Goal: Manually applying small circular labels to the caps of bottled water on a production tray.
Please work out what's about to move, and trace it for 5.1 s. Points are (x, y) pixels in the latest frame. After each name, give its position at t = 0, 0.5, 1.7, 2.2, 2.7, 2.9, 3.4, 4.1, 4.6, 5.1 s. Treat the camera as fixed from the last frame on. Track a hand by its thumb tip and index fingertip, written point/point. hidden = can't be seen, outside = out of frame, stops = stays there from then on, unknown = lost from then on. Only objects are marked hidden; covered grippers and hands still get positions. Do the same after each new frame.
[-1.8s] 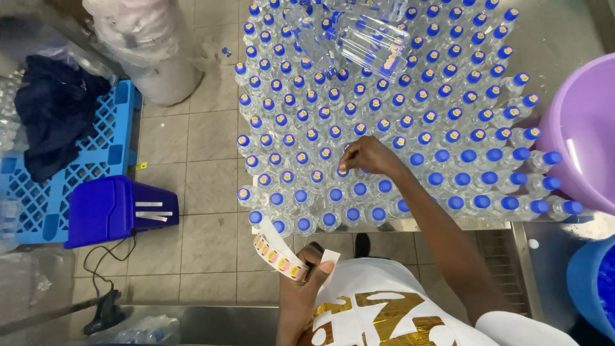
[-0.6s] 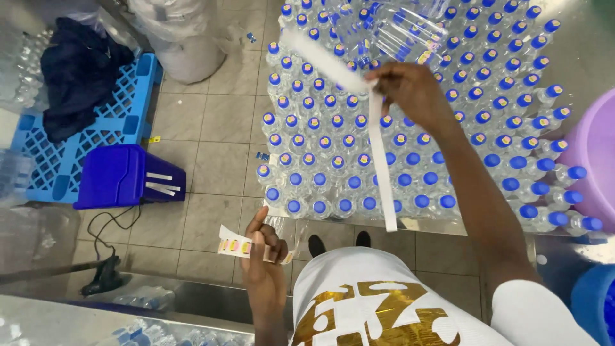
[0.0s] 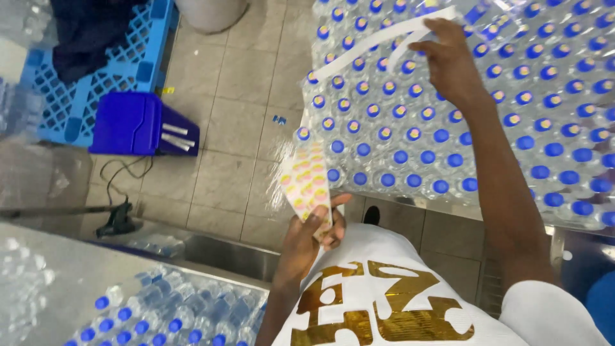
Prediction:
empty white backing strip: (384, 37) (401, 77) stops
bunch of pink and yellow sticker strips: (309, 187) (333, 191) (482, 275) (551, 282) (560, 275) (552, 270) (551, 262) (524, 243) (520, 247) (517, 251)
single pink and yellow sticker strip: hidden (361, 165) (530, 281) (613, 338) (601, 328) (593, 321) (589, 311) (600, 272) stops
left hand: (323, 210)/(348, 197) (349, 210)/(368, 214) (540, 278)/(528, 271) (605, 335)/(599, 330) (592, 317)/(597, 324) (584, 308)/(590, 314) (593, 305)/(589, 306) (599, 266)/(583, 259) (593, 273)/(581, 253) (592, 268)/(573, 264)
right hand: (430, 48)/(411, 48) (357, 182)/(357, 186) (534, 312)/(518, 262) outside outside outside (605, 311)/(614, 316) (605, 283)/outside (608, 274)/outside (614, 272)/outside

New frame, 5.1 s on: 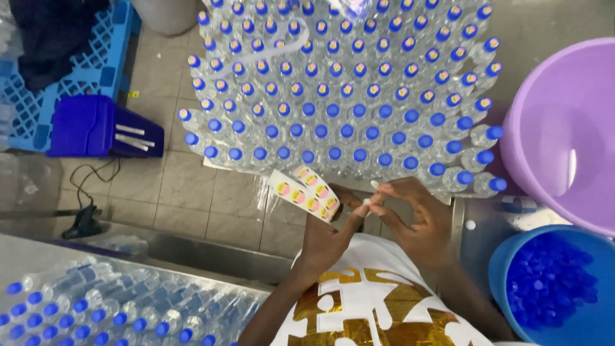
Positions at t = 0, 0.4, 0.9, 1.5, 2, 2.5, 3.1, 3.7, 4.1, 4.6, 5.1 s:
bunch of pink and yellow sticker strips: (307, 195) (304, 195) (323, 201) (312, 198) (317, 205) (318, 206) (263, 238) (242, 251) (242, 249) (241, 251) (247, 246)
single pink and yellow sticker strip: (366, 205) (367, 205) (369, 205) (369, 212) (376, 208) (372, 215) (321, 239) (299, 248) (298, 246) (296, 246) (305, 245)
left hand: (367, 206)/(361, 206) (365, 209)/(353, 207) (371, 212)/(362, 197) (374, 216)/(356, 213) (378, 219)/(358, 200) (378, 217)/(356, 202) (322, 236)/(313, 250) (297, 245)/(289, 253) (297, 243)/(290, 250) (295, 243)/(288, 252) (302, 242)/(294, 249)
right hand: (371, 205)/(380, 183) (373, 211)/(383, 180) (378, 205)/(395, 170) (377, 218)/(397, 186) (383, 208)/(398, 180) (381, 211)/(393, 188) (322, 102)/(326, 83) (303, 99)/(299, 86) (299, 100)/(295, 81) (316, 91)/(318, 73) (331, 103)/(330, 83)

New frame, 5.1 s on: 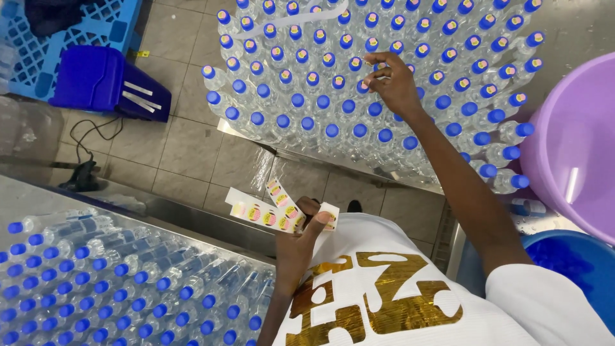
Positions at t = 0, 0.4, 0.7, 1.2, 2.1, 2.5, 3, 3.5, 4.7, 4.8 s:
bunch of pink and yellow sticker strips: (271, 210) (273, 210) (274, 211) (273, 211) (281, 207) (284, 205) (287, 205) (284, 209) (295, 199) (295, 198)
single pink and yellow sticker strip: (329, 216) (329, 216) (330, 216) (329, 216) (338, 215) (340, 214) (341, 216) (337, 219) (349, 213) (349, 212)
left hand: (327, 213)/(317, 219) (328, 213)/(320, 223) (328, 214)/(319, 220) (328, 215)/(321, 218) (337, 210)/(329, 220) (340, 209)/(327, 217) (342, 212)/(329, 221) (338, 214)/(328, 220) (349, 210)/(337, 214) (349, 207)/(336, 212)
right hand: (365, 79)/(367, 59) (363, 82)/(358, 63) (360, 76)/(367, 45) (395, 77)/(398, 61) (392, 84)/(396, 67) (389, 84)/(393, 65) (388, 80)/(392, 69) (417, 77)/(418, 79) (414, 88)/(418, 88) (416, 86)/(419, 88)

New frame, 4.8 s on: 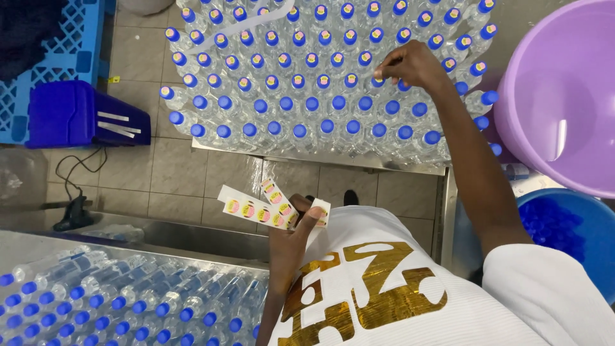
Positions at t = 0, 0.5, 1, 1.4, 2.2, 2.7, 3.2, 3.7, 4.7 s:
bunch of pink and yellow sticker strips: (264, 209) (267, 187) (285, 183) (296, 186) (286, 190) (288, 182) (285, 184) (289, 186) (291, 185)
single pink and yellow sticker strip: (321, 212) (323, 187) (334, 185) (338, 176) (334, 177) (339, 168) (336, 174) (338, 173) (343, 177)
left hand: (319, 208)/(309, 215) (320, 187)/(316, 196) (329, 185)/(324, 166) (337, 179)/(335, 168) (337, 174)/(328, 181) (335, 173)/(334, 167) (337, 170)/(331, 177) (342, 174)/(334, 180) (347, 176)/(338, 182)
right hand: (374, 72)/(378, 74) (351, 166)/(349, 148) (341, 180)/(335, 165) (337, 182)/(332, 170) (343, 174)/(341, 169) (343, 168)/(345, 145) (345, 173)/(346, 152) (343, 172)/(346, 130) (349, 178)/(356, 139)

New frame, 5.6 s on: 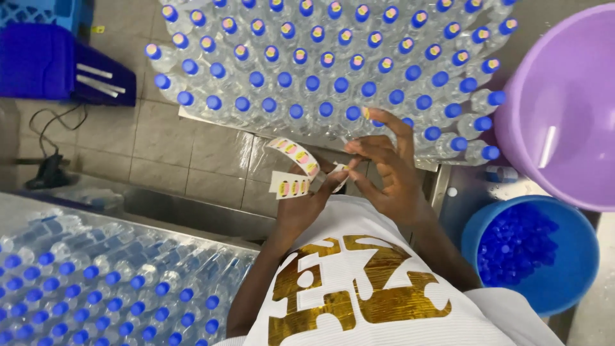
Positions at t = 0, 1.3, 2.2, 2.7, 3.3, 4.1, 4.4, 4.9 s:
bunch of pink and yellow sticker strips: (295, 171) (274, 180) (273, 179) (271, 180) (272, 182) (266, 181) (270, 179) (273, 178)
single pink and yellow sticker strip: (339, 176) (321, 182) (323, 182) (320, 182) (319, 183) (315, 183) (319, 182) (321, 182)
left hand: (344, 174)/(336, 171) (327, 180)/(308, 183) (327, 179)/(308, 184) (324, 183)/(304, 180) (324, 181)/(308, 185) (318, 180)/(304, 186) (323, 180)/(307, 183) (326, 180)/(311, 182)
right hand: (349, 170)/(351, 143) (417, 63)/(431, 35) (430, 51)/(442, 29) (449, 68)/(467, 44) (448, 69)/(461, 46) (477, 61)/(496, 41) (477, 79)/(493, 60) (476, 78)/(490, 59)

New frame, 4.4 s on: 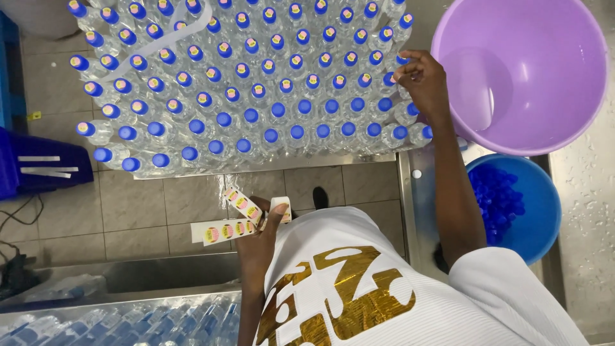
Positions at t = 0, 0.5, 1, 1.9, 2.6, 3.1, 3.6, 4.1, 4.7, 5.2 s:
bunch of pink and yellow sticker strips: (233, 220) (234, 219) (239, 215) (244, 207) (245, 203) (245, 202) (247, 201) (251, 196) (259, 196) (265, 193)
single pink and yellow sticker strip: (281, 209) (282, 208) (285, 206) (291, 201) (291, 198) (291, 198) (292, 197) (295, 194) (301, 190) (302, 186)
left hand: (283, 205)/(271, 212) (286, 204)/(274, 210) (287, 202)/(275, 211) (293, 197)/(280, 203) (295, 195)/(281, 202) (293, 195)/(280, 203) (295, 194)/(281, 201) (298, 190)/(285, 198) (307, 191)/(297, 197) (301, 188)/(297, 186)
right hand: (394, 75)/(401, 55) (393, 74)/(399, 55) (391, 78)/(397, 49) (429, 81)/(428, 83) (427, 78)/(427, 81) (426, 79)/(427, 79) (419, 81)/(423, 76) (427, 76)/(422, 77) (306, 192)/(301, 179) (303, 185)/(301, 178)

